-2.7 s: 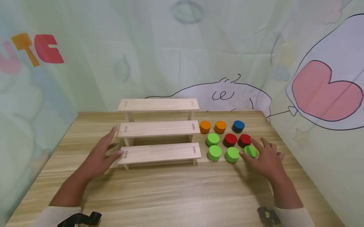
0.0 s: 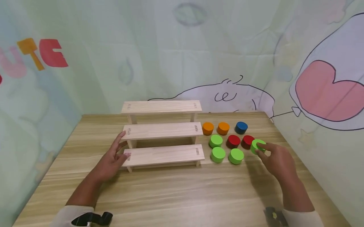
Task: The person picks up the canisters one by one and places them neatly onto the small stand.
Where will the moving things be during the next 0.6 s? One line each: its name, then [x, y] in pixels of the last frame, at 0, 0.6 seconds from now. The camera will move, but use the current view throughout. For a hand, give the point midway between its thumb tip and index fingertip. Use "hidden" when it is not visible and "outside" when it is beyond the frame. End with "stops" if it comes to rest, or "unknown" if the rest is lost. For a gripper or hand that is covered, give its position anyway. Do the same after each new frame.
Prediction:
green round canister: [258, 147] [246, 119]
right hand: [248, 147] [236, 119]

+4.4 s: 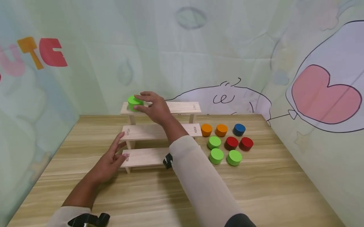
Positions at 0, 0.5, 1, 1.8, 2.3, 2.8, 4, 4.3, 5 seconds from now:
right hand: [129, 103] [138, 99] [160, 93] [181, 105] [197, 116] [208, 129] [221, 146] [226, 149] [227, 154]

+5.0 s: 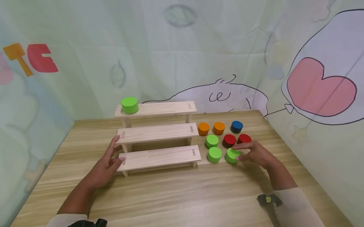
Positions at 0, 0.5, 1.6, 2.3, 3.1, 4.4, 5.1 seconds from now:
green round canister: [233, 156] [233, 155] [233, 154] [233, 151] [237, 134] [227, 105] [205, 86]
right hand: [225, 153] [225, 154] [225, 154] [226, 148] [231, 134] [224, 105] [203, 85]

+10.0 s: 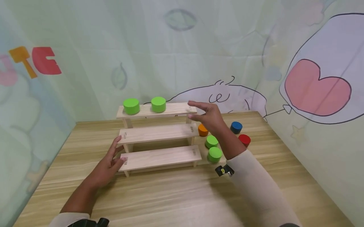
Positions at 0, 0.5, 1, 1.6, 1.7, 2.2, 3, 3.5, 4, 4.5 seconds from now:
right hand: [181, 109] [191, 118] [199, 130] [207, 138] [207, 139] [209, 141] [208, 149] [208, 153] stops

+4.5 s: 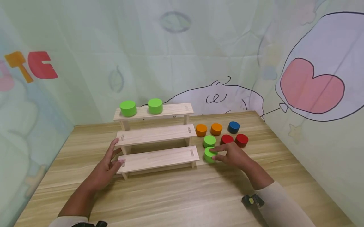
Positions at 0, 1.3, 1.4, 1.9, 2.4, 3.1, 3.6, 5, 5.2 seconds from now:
green round canister: [210, 154] [217, 134] [217, 133] [217, 124] [207, 112] [190, 99] [182, 101] [180, 105] [180, 105]
right hand: [204, 154] [211, 136] [212, 134] [211, 125] [201, 113] [184, 99] [176, 101] [174, 105] [174, 105]

